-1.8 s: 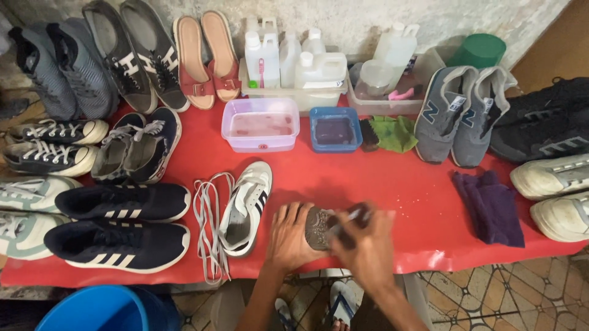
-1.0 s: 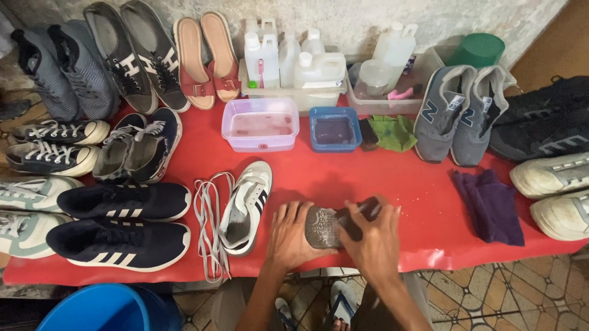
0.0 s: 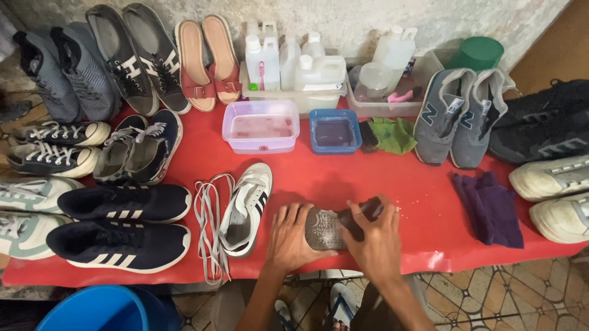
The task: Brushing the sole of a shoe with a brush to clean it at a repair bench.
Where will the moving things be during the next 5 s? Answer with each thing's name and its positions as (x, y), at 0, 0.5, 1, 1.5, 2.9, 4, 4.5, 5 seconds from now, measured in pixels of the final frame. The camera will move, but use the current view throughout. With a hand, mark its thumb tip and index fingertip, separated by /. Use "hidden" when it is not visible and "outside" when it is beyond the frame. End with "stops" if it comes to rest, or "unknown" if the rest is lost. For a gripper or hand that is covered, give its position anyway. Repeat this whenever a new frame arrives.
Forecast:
dark scrubbing brush: (362, 215) (349, 216) (346, 211) (352, 214) (351, 239) (358, 228) (352, 232) (349, 235)
right hand: (334, 229)/(342, 207) (325, 229)/(332, 208) (324, 227)/(332, 205) (331, 234)/(336, 210) (348, 232)/(346, 210) (352, 239)/(352, 211) (341, 257)/(334, 234) (341, 239)/(345, 212)

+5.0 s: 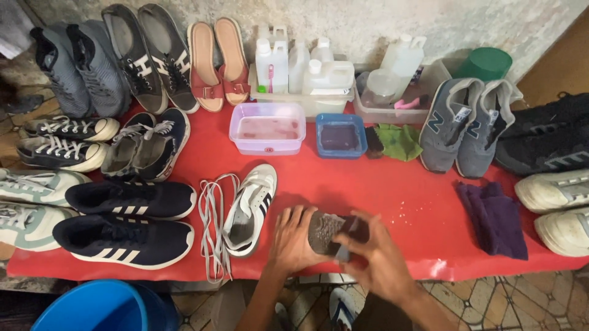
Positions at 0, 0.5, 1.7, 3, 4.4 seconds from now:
dark scrubbing brush: (351, 238) (339, 233) (344, 221) (342, 219) (355, 222)
left hand: (340, 260)/(314, 209) (330, 251)/(313, 208) (333, 251)/(312, 209) (332, 254)/(312, 209) (338, 255)/(312, 208)
right hand: (343, 242)/(347, 215) (326, 244)/(332, 221) (321, 235)/(329, 212) (321, 231)/(330, 207) (333, 242)/(334, 215)

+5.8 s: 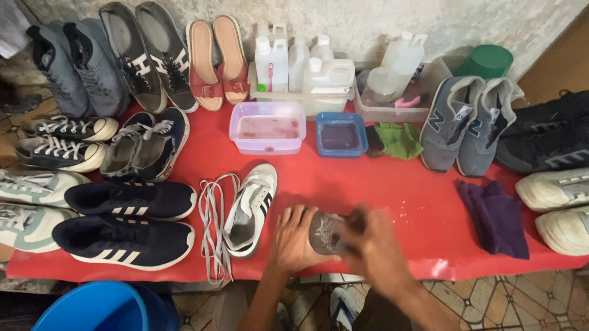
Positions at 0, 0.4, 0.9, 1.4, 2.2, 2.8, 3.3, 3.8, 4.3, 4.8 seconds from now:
right hand: (339, 249)/(334, 226) (340, 230)/(346, 210) (342, 241)/(346, 215) (350, 264)/(337, 241) (343, 266)/(334, 240) (347, 266)/(337, 244) (346, 263)/(335, 242) (341, 240)/(343, 214) (339, 255)/(336, 232) (339, 254)/(340, 231)

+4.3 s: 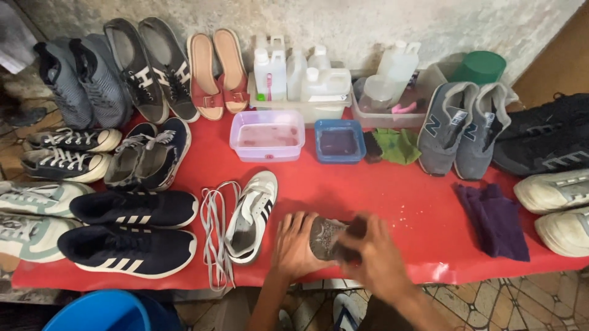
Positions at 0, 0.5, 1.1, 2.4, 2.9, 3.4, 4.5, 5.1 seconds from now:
dark scrubbing brush: (351, 240) (354, 238) (352, 245) (352, 244) (348, 241) (347, 239) (351, 232) (339, 236)
right hand: (338, 261)/(335, 238) (339, 260)/(338, 237) (339, 267)/(337, 242) (346, 243)/(354, 217) (335, 256)/(348, 224) (331, 246)/(339, 225) (326, 242)/(338, 220) (322, 246)/(329, 223)

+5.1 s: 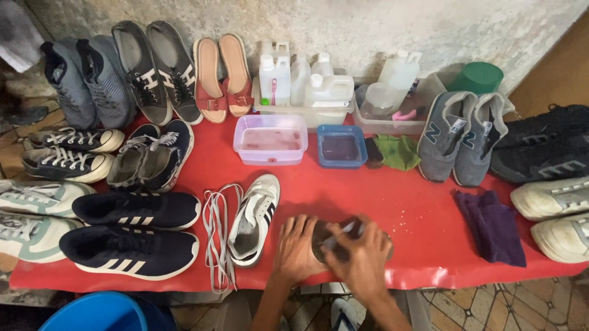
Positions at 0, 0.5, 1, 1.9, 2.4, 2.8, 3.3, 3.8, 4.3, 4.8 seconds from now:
dark scrubbing brush: (342, 238) (338, 237) (346, 234) (349, 239) (354, 238) (365, 236) (364, 234) (365, 235) (365, 233) (360, 240)
left hand: (332, 261)/(316, 222) (327, 259)/(315, 223) (336, 262)/(316, 220) (342, 267)/(317, 220) stops
right hand: (325, 248)/(333, 226) (322, 246)/(330, 224) (328, 247)/(335, 222) (334, 251)/(339, 228) (340, 250)/(344, 229) (344, 253)/(348, 227) (342, 250)/(346, 227) (344, 253)/(346, 228) (349, 252)/(346, 230) (349, 267)/(343, 242)

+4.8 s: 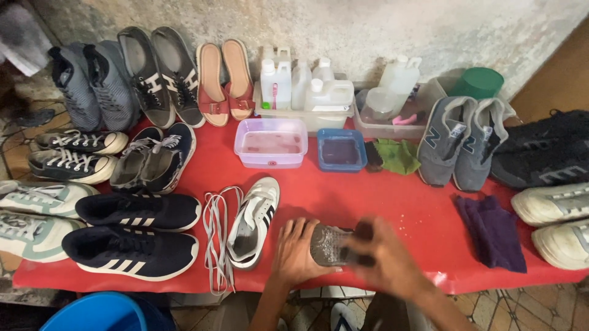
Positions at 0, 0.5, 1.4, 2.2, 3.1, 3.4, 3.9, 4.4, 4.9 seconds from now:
dark scrubbing brush: (358, 244) (350, 250) (360, 235) (361, 232) (361, 233) (361, 235) (362, 239) (355, 250) (351, 254)
right hand: (347, 271)/(341, 245) (342, 276)/(332, 254) (348, 246)/(351, 220) (356, 245)/(351, 222) (349, 252)/(348, 231) (347, 257)/(347, 233) (357, 244)/(362, 219) (352, 269)/(348, 243) (347, 251)/(352, 226)

